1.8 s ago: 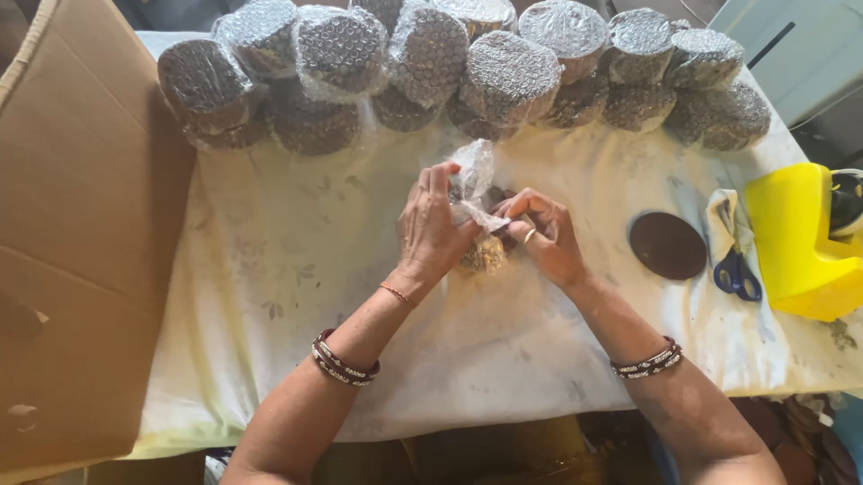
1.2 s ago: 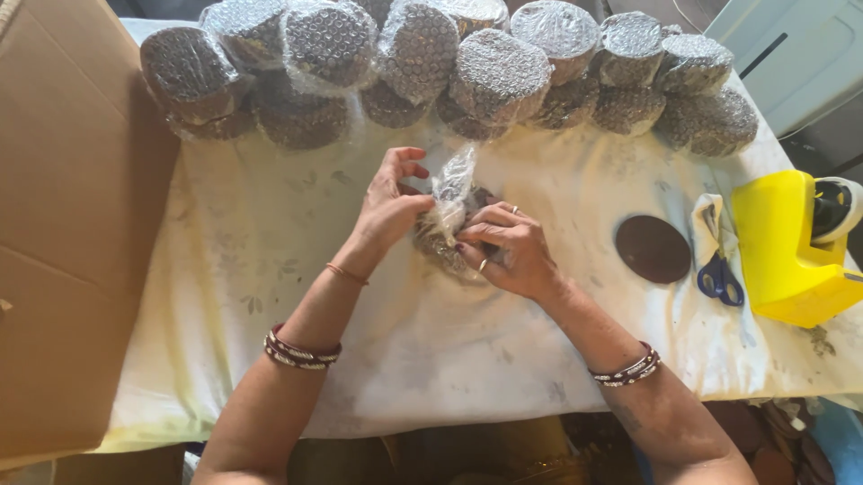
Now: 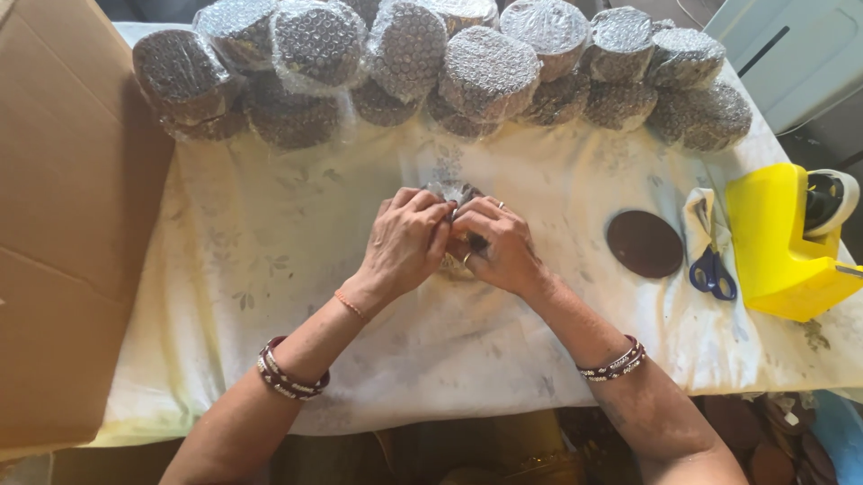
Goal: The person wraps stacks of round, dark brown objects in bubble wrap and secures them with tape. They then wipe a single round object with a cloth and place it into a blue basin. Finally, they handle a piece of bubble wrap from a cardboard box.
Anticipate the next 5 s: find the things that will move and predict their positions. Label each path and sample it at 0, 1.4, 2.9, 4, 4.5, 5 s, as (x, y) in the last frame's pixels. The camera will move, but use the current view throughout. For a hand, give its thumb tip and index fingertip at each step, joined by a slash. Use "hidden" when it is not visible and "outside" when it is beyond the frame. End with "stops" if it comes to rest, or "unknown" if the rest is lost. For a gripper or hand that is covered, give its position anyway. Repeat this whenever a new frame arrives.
bubble-wrapped stack of brown discs: (453, 226) (461, 212) (453, 212) (450, 213) (482, 214) (453, 210)
left hand: (445, 226)/(451, 209) (451, 211)/(460, 189) (454, 211)/(449, 176) (458, 208)/(457, 190) (470, 240)/(487, 216) (447, 200)/(444, 179)
right hand: (450, 243)/(455, 231) (469, 207)/(475, 196) (469, 211)/(461, 195) (473, 208)/(470, 196) (548, 163)/(545, 165) (520, 176)/(524, 175)

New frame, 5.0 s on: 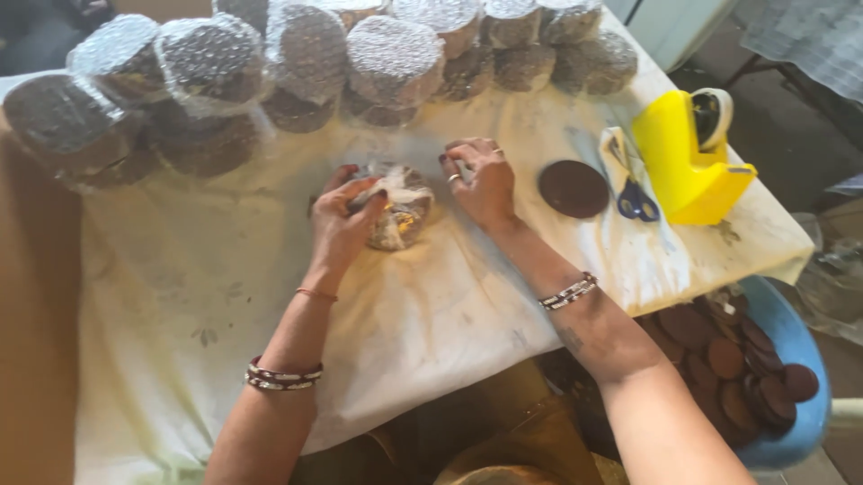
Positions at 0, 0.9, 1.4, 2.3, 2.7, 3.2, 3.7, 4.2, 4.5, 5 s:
strip of clear tape: hidden hidden (730, 139) (739, 213) (700, 200) (390, 173) (392, 179) (394, 182) (391, 182) (394, 189)
right hand: (447, 159)/(450, 158) (737, 136)/(731, 153) (742, 141)/(741, 145) (746, 214)/(743, 215) (723, 191)/(716, 194) (392, 162)/(398, 185) (394, 173)/(404, 191) (393, 179)/(405, 196) (392, 178)/(407, 199) (397, 187)/(412, 206)

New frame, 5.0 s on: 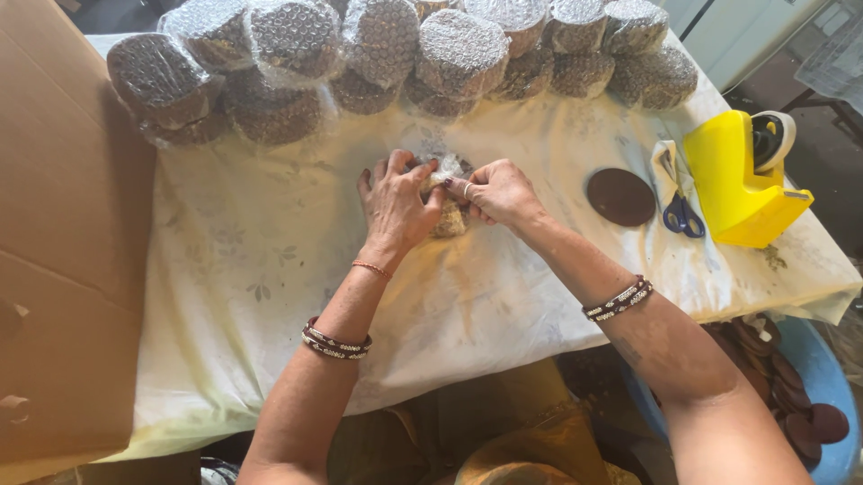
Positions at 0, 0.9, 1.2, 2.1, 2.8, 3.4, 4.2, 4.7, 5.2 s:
bubble-wrapped stack of brown discs: (440, 195) (446, 198) (444, 199) (458, 191) (459, 188) (458, 188) (463, 187) stops
strip of clear tape: (446, 183) (460, 200) (462, 201) hidden hidden hidden hidden hidden hidden
left hand: (440, 193)/(434, 167) (439, 194)/(434, 167) (439, 195)/(433, 167) (453, 199)/(446, 178) (456, 200)/(447, 176) (455, 202)/(454, 168) stops
right hand: (449, 182)/(461, 202) (471, 203)/(475, 228) (472, 208)/(471, 228) (500, 181)/(500, 170) (500, 194)/(487, 161) (512, 206)/(484, 180) (527, 204)/(498, 175) (809, 170)/(813, 158) (767, 171)/(757, 182)

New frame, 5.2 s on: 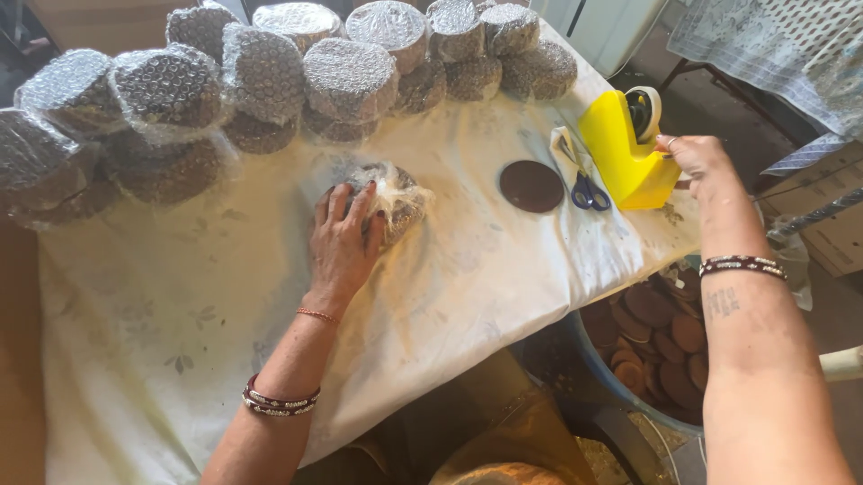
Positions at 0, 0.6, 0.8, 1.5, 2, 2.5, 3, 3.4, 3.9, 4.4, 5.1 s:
strip of clear tape: hidden (692, 167) (686, 174) (618, 170) (372, 165) (400, 205) (386, 154) (386, 195) (389, 194) (388, 202) (400, 215)
right hand: (660, 136)/(655, 146) (696, 171)/(694, 182) (686, 175)/(681, 191) (622, 162)/(622, 164) (371, 155)/(376, 173) (406, 205)/(410, 225) (394, 156)/(399, 180) (391, 192)/(399, 212) (389, 195)/(397, 215) (392, 201)/(398, 222) (406, 218)/(425, 246)

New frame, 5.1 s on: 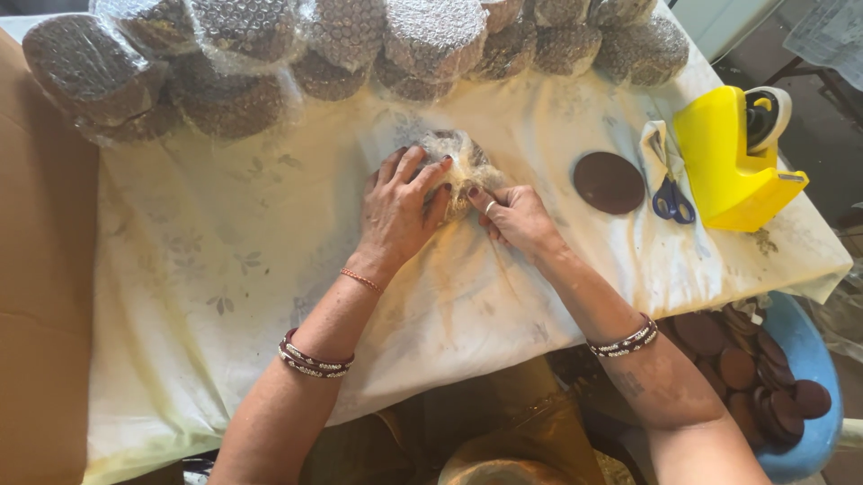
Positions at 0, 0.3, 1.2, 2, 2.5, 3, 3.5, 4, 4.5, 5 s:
bubble-wrapped stack of brown discs: (454, 171) (458, 172) (429, 154) (435, 148) (429, 152) (408, 150) (409, 154) (360, 112) (141, 16) outside
left hand: (444, 192)/(447, 163) (446, 191)/(447, 161) (415, 180)/(401, 132) (403, 152)/(409, 150) (419, 166)/(390, 139) (388, 166)/(381, 148) (395, 167)/(375, 148) (340, 140)/(319, 113) (136, 55)/(92, 41) outside
right hand: (471, 190)/(484, 223) (475, 196)/(492, 225) (483, 150)/(478, 137) (470, 132)/(457, 122) (470, 132)/(457, 126) (452, 136)/(441, 128) (447, 142)/(437, 131) (437, 148)/(413, 153) (414, 165)/(401, 171) (408, 175)/(399, 185)

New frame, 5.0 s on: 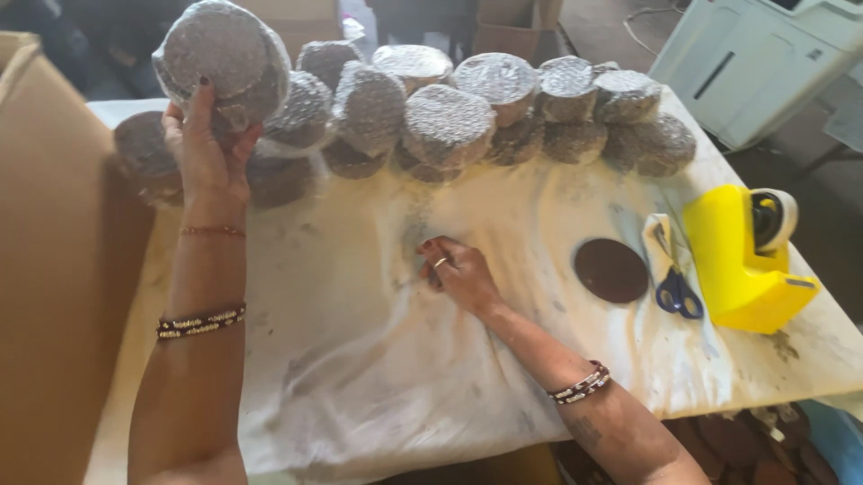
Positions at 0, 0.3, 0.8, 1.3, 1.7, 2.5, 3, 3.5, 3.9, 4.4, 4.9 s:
bubble-wrapped stack of brown discs: (222, 65) (387, 106) (450, 198) (627, 132) (704, 84) (685, 118) stops
left hand: (202, 82)/(184, 84) (356, 127)/(340, 104) (412, 217)/(401, 193) (461, 269)/(465, 259) (461, 271)/(466, 265) (461, 269)/(465, 263) (466, 265)/(469, 261) (464, 258)/(468, 255) (461, 255)/(462, 253) (481, 289)/(479, 246) outside
right hand: (430, 244)/(422, 252) (458, 223)/(441, 207) (491, 202)/(475, 204) (661, 160)/(638, 150) (741, 100)/(708, 102) (692, 121)/(677, 146) (681, 123)/(668, 142) (491, 210)/(493, 207) (468, 236)/(475, 218) (481, 223)/(487, 217) (489, 222)/(494, 217)

